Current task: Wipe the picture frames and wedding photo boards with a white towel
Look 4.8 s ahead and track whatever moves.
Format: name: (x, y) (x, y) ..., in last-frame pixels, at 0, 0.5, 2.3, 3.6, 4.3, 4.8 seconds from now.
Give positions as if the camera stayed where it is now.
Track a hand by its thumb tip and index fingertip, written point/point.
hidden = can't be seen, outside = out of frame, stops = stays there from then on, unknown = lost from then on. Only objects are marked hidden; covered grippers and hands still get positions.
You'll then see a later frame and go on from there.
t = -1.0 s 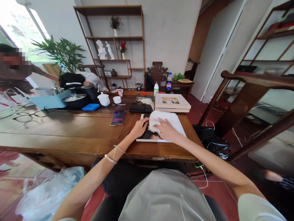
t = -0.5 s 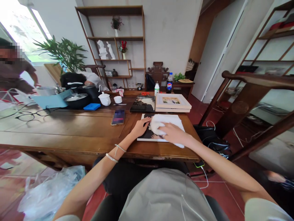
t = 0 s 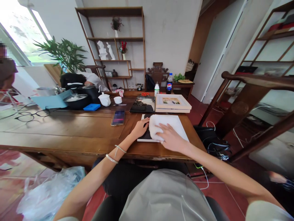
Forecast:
white towel: (160, 127) (166, 118) (150, 122) (191, 129) (173, 122) (165, 125)
wedding photo board with yellow stand: (162, 129) (162, 129) (162, 129) (167, 119) (158, 129) (160, 130)
left hand: (148, 123)/(153, 121) (149, 123)/(153, 121) (134, 113)/(136, 112) (145, 116)/(145, 117) (144, 120)/(144, 122) (146, 126)/(142, 123)
right hand: (162, 141)/(155, 137) (162, 125)/(159, 123) (143, 135)/(141, 132) (193, 114)/(195, 112) (172, 131)/(166, 130) (164, 139)/(154, 129)

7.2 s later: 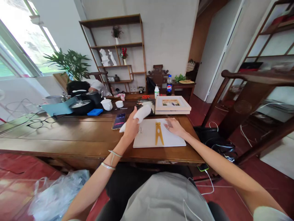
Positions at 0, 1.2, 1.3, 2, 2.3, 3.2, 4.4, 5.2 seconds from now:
white towel: (139, 115) (136, 140) (136, 138) (139, 126) (138, 140) (136, 140) (139, 131) (138, 140)
left hand: (137, 122)/(142, 120) (145, 150)/(147, 149) (146, 146)/(146, 145) (148, 133)/(149, 132) (148, 151)/(150, 150) (146, 150)/(148, 150) (149, 139)/(148, 140) (147, 154)/(147, 157)
right hand: (165, 124)/(164, 120) (169, 130)/(164, 125) (168, 131)/(164, 126) (168, 135)/(165, 127) (170, 132)/(166, 127) (171, 132)/(166, 127) (168, 135)/(166, 127) (169, 136)/(166, 128)

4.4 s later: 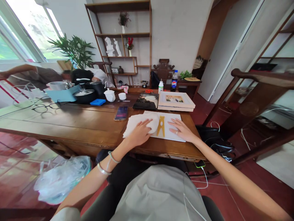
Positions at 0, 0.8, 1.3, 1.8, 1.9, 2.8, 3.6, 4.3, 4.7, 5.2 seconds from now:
white towel: (141, 124) (140, 132) (145, 116) (148, 127) (151, 120) (160, 118) (145, 114) (145, 123) (142, 118) (141, 116)
left hand: (151, 132)/(150, 133) (148, 146)/(148, 149) (153, 124)/(153, 125) (157, 137)/(156, 138) (160, 130)/(159, 130) (171, 126)/(171, 124) (157, 117)/(153, 120) (156, 131)/(153, 133) (152, 124)/(150, 125) (150, 121)/(149, 122)
right hand: (170, 130)/(168, 123) (171, 131)/(168, 123) (173, 127)/(171, 121) (174, 126)/(171, 121) stops

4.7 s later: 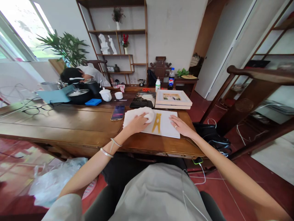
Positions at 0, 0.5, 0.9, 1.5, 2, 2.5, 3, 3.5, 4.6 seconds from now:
white towel: (139, 117) (138, 115) (137, 130) (141, 112) (138, 121) (145, 124) (152, 114) (161, 111) (151, 114)
left hand: (149, 122)/(147, 124) (147, 120)/(146, 121) (146, 141)/(146, 144) (148, 117)/(146, 118) (145, 131)/(144, 130) (155, 136)/(156, 134) (163, 119)/(159, 120) (171, 114)/(164, 116) (158, 120)/(159, 119)

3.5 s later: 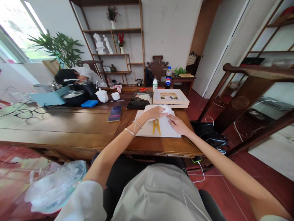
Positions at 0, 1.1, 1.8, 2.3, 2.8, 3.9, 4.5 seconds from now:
white towel: (159, 110) (148, 114) (154, 116) (154, 127) (150, 125) (141, 124) (140, 125)
left hand: (168, 113)/(162, 116) (156, 120)/(157, 119) (164, 123)/(165, 121) (163, 136)/(165, 135) (159, 133)/(160, 131) (150, 132)/(149, 133) (151, 134)/(151, 132)

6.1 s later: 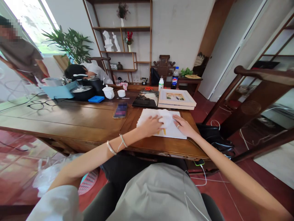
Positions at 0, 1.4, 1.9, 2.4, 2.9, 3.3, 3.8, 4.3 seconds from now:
white towel: (154, 118) (150, 110) (153, 131) (145, 113) (142, 124) (144, 113) (147, 123) (159, 122)
left hand: (161, 126)/(160, 123) (159, 117)/(156, 116) (161, 145)/(162, 142) (152, 121)/(152, 119) (148, 134)/(149, 133) (151, 121)/(151, 120) (156, 131)/(157, 129) (169, 133)/(169, 130)

